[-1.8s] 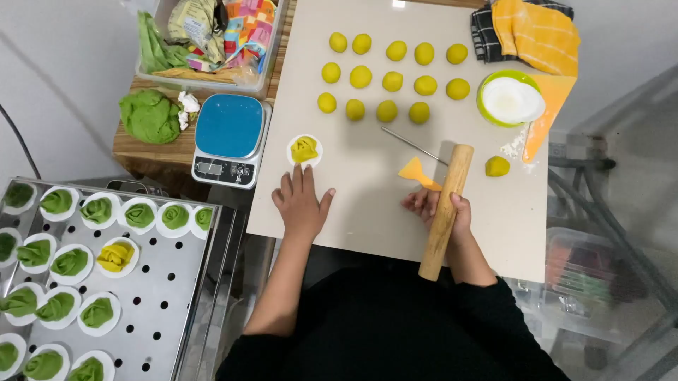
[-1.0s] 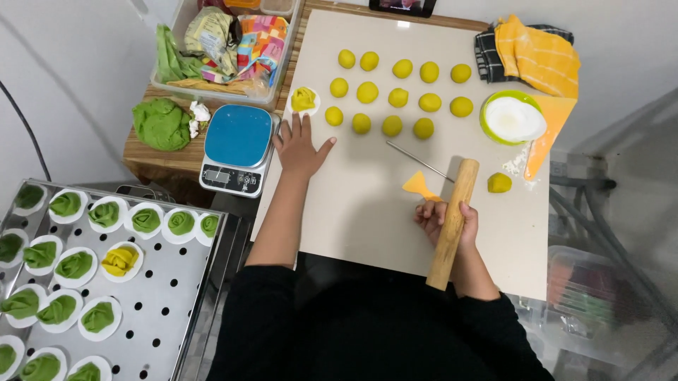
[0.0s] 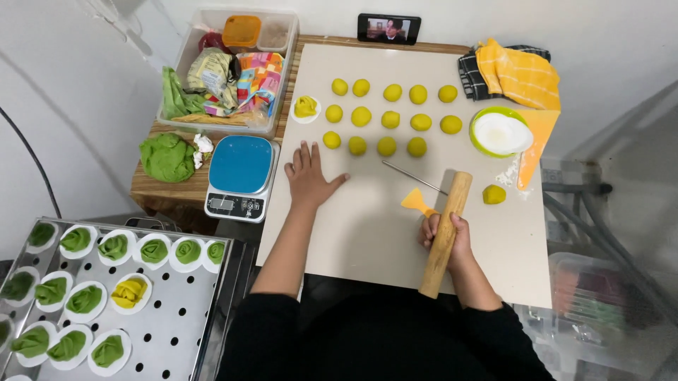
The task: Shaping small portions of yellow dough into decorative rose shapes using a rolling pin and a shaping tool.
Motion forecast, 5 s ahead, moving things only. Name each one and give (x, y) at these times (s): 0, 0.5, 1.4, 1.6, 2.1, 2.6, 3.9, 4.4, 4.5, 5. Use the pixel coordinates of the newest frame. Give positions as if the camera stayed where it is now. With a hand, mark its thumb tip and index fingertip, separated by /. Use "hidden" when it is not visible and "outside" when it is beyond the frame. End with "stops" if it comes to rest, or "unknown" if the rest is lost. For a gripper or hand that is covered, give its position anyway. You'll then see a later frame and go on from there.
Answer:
wooden rolling pin: (445, 235) (365, 201) (323, 179) (323, 181) (326, 183) (329, 183) (335, 181) (363, 173) (394, 178) (407, 203)
yellow dough ball: (332, 140) (332, 140) (332, 138) (332, 139) (350, 165) (399, 205) stops
thin metal rod: (415, 178) (415, 178) (415, 178) (415, 178) (415, 178) (415, 178) (426, 168) stops
small orange plastic scraper with handle: (427, 210) (427, 210) (427, 210) (427, 210) (427, 210) (427, 210) (482, 196) (472, 173) stops
left hand: (349, 176)/(315, 145) (344, 194)/(344, 184) (333, 194)/(312, 163) (332, 197)/(312, 165) (333, 199)/(317, 167) (333, 196)/(317, 172) (345, 203)/(322, 181) (359, 197)/(349, 180) (378, 201)/(372, 183) (394, 213)/(391, 196)
right hand: (456, 215)/(437, 234) (365, 179)/(370, 175) (331, 148)/(332, 132) (331, 143)/(331, 132) (349, 173)/(349, 156) (400, 220)/(402, 196) (423, 203)/(425, 188) (416, 209)/(422, 189) (426, 204)/(436, 186) (427, 192)/(435, 204)

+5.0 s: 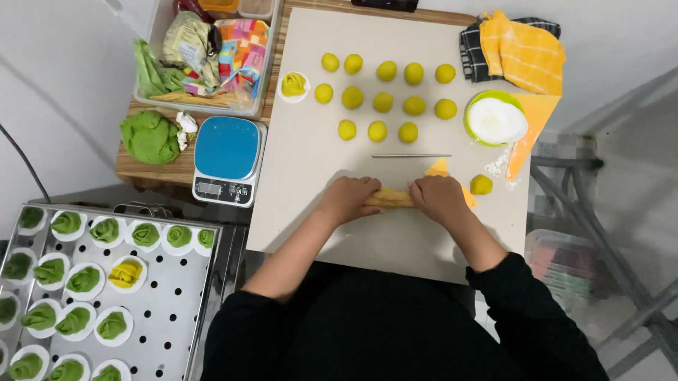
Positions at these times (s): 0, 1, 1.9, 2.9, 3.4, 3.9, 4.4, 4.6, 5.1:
wooden rolling pin: (392, 198) (390, 196) (392, 195) (392, 203) (394, 189) (393, 182) (392, 187) (392, 190) (393, 205)
left hand: (378, 210)/(376, 192) (368, 175)/(366, 177) (373, 179)/(363, 173) (375, 200)/(368, 170) (379, 169)/(360, 138) (375, 149)/(356, 119) (374, 161)/(357, 129) (375, 170)/(359, 138) (371, 188)/(360, 161)
right hand: (413, 187)/(420, 196) (413, 185)/(421, 184) (414, 186)/(416, 170) (409, 198)/(408, 177) (417, 170)/(421, 130) (420, 161)/(429, 119) (417, 170)/(423, 132) (418, 177)/(421, 140) (403, 214)/(407, 192)

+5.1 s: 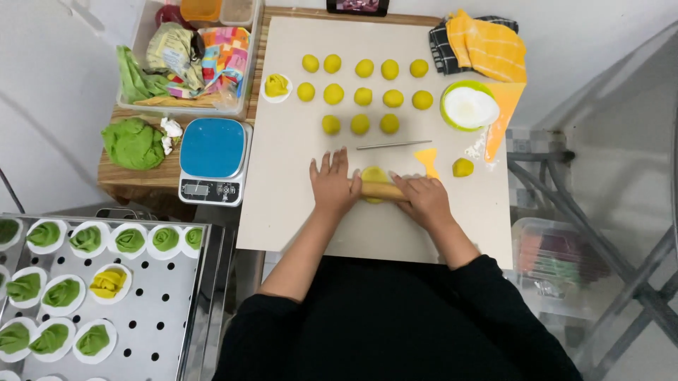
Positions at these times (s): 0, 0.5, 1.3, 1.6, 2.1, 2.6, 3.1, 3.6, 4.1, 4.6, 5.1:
wooden rolling pin: (381, 190) (418, 156) (411, 162) (414, 161) (386, 175) (370, 184) (369, 183) (373, 186) (373, 200) (369, 189) (372, 176)
left hand: (358, 175)/(345, 151) (378, 186)/(369, 152) (359, 195)/(347, 171) (373, 221)/(363, 190) (371, 209)/(358, 180) (352, 157)/(337, 137) (356, 163)/(335, 133) (357, 167)/(339, 136) (350, 190)/(338, 157) (356, 177)/(338, 140) (357, 150)/(331, 117)
right hand: (391, 199)/(393, 176) (418, 185)/(434, 169) (416, 189)/(432, 173) (418, 188)/(435, 172) (401, 198)/(412, 178) (386, 190)/(391, 172) (378, 178)/(390, 149) (377, 188)/(389, 157) (376, 209)/(393, 170) (379, 183)/(393, 150) (383, 155)/(401, 125)

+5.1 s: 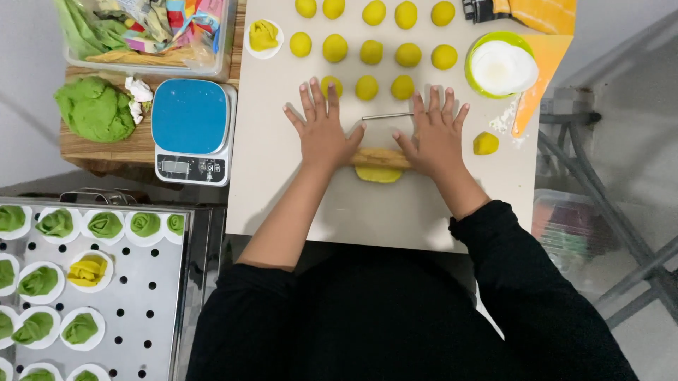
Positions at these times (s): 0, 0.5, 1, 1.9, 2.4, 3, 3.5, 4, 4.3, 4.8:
wooden rolling pin: (379, 158) (376, 176) (376, 182) (380, 162) (381, 182) (382, 183) (385, 161) (384, 160) (382, 172) (377, 187)
left hand: (363, 127)/(331, 85) (357, 163)/(334, 122) (353, 170)/(338, 131) (362, 144)/(336, 101) (359, 179)/(343, 142) (359, 175)/(352, 135) (364, 144)/(350, 92) (365, 133)/(348, 92) (363, 157)/(349, 112) (360, 178)/(342, 141)
right hand: (394, 133)/(416, 95) (391, 170)/(406, 138) (387, 183)/(406, 148) (403, 151)/(415, 120) (391, 195)/(409, 171) (410, 177)/(419, 178) (416, 144)/(417, 110) (411, 144)/(415, 112) (407, 161)/(408, 133) (396, 188)/(405, 158)

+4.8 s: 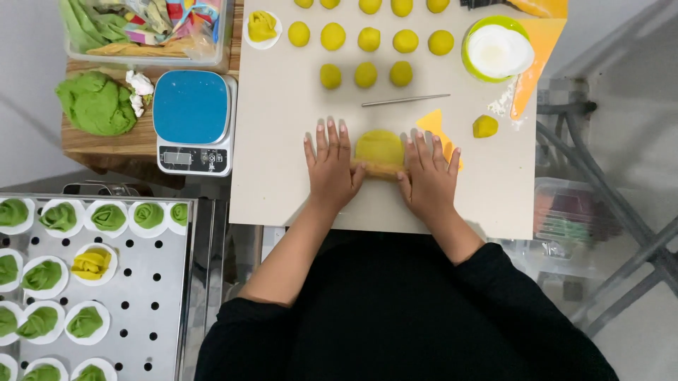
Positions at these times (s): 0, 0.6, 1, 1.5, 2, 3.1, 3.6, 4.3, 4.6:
wooden rolling pin: (380, 170) (386, 137) (385, 132) (386, 142) (383, 157) (387, 134) (384, 146) (374, 166) (376, 162)
left hand: (363, 163)/(344, 126) (375, 109)/(350, 66) (379, 96)/(349, 54) (379, 122)/(349, 80) (374, 149)/(348, 106) (372, 105)/(341, 63) (370, 128)/(340, 89) (355, 149)/(342, 121) (358, 143)/(345, 116)
right hand: (399, 171)/(406, 141) (404, 112)/(419, 67) (407, 102)/(422, 57) (404, 122)/(416, 88) (404, 148)/(411, 120) (406, 107)/(430, 63) (403, 135)/(417, 104) (379, 179)/(396, 152) (382, 167)/(401, 138)

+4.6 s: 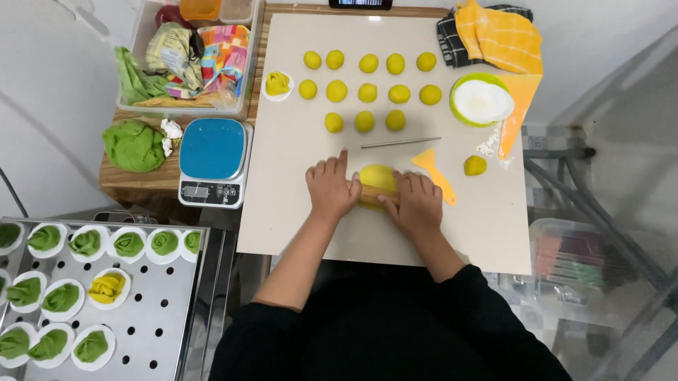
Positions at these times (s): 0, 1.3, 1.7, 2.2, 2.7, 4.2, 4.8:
wooden rolling pin: (374, 195) (377, 183) (372, 196) (373, 188) (375, 172) (372, 177) (373, 178)
left hand: (357, 177)/(346, 154) (368, 165)/(346, 137) (364, 194)/(338, 160) (366, 178)/(342, 147) (348, 154)/(344, 136) (352, 160)/(353, 160) (352, 162)/(352, 161)
right hand: (378, 198)/(396, 173) (391, 172)/(399, 154) (383, 200)/(396, 173) (378, 190)/(396, 161) (386, 155)/(403, 131) (387, 162)/(403, 142) (388, 162)/(403, 144)

